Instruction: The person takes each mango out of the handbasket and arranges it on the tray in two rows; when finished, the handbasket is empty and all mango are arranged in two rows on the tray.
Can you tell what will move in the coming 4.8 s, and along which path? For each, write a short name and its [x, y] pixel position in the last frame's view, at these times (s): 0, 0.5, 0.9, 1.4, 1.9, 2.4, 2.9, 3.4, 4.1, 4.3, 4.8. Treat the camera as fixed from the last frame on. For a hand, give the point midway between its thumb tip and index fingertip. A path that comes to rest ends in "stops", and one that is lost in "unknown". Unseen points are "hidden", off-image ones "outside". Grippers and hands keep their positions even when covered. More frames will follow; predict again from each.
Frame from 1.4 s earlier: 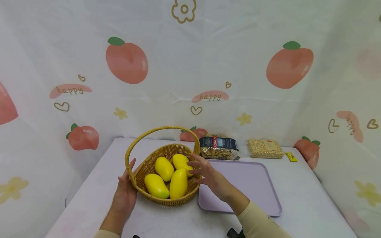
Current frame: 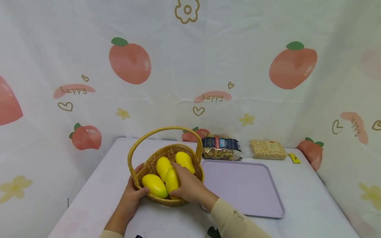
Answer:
yellow mango: [173, 182] [176, 176] [186, 172] [207, 163] [223, 159] [227, 169] stops
right hand: [167, 180] [170, 172] [182, 169] [206, 161] [221, 155] [225, 167] [227, 168] [226, 168] stops

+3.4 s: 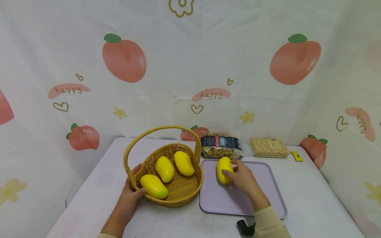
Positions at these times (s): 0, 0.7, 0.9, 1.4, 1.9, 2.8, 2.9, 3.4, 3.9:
right hand: [226, 168] [224, 166] [224, 166] [224, 165] [233, 152] [226, 151] [220, 154] [192, 167] [175, 162]

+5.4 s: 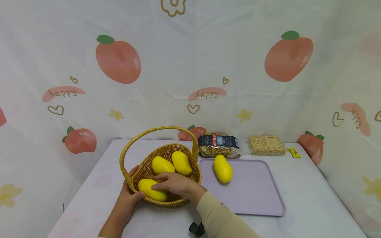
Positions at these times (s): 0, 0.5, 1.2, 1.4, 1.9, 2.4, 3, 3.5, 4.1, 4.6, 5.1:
yellow mango with green tip: [152, 190] [152, 185] [159, 175] [167, 180] [193, 177] [217, 162] [238, 151] [245, 152] [245, 160] [244, 166] [243, 167]
right hand: [148, 185] [150, 181] [157, 175] [167, 178] [194, 177] [220, 162] [240, 151] [246, 150] [245, 160] [245, 166] [246, 165]

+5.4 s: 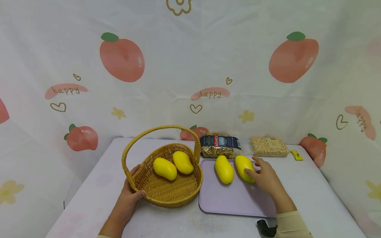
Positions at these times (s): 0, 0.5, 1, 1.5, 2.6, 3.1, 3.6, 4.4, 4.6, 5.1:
yellow mango: [165, 169] [165, 169] [165, 169] [165, 169] [165, 169] [165, 169] [165, 169] [156, 180] [155, 183] [154, 187]
right hand: [248, 165] [249, 156] [257, 146] [255, 148] [194, 165] [176, 154] [162, 154] [147, 180] [148, 184] [149, 189]

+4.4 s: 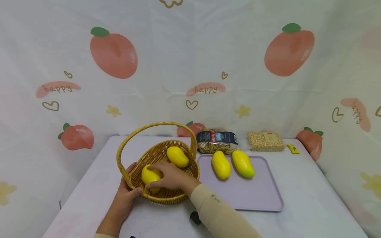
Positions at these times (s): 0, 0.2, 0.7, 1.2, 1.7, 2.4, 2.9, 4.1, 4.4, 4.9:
yellow mango: [152, 178] [151, 181] [150, 184] [151, 178] [153, 168] [163, 171] [174, 183] [214, 188] [218, 189] [218, 191]
right hand: [144, 178] [145, 182] [146, 186] [149, 178] [150, 168] [161, 171] [173, 181] [212, 188] [217, 190] [218, 189]

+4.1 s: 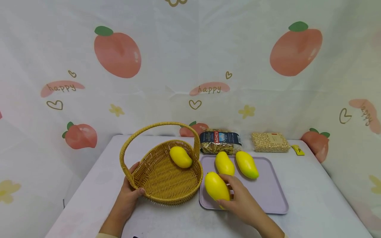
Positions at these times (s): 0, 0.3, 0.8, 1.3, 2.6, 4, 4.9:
right hand: [216, 189] [220, 191] [221, 191] [222, 190] [227, 171] [209, 159] [181, 143]

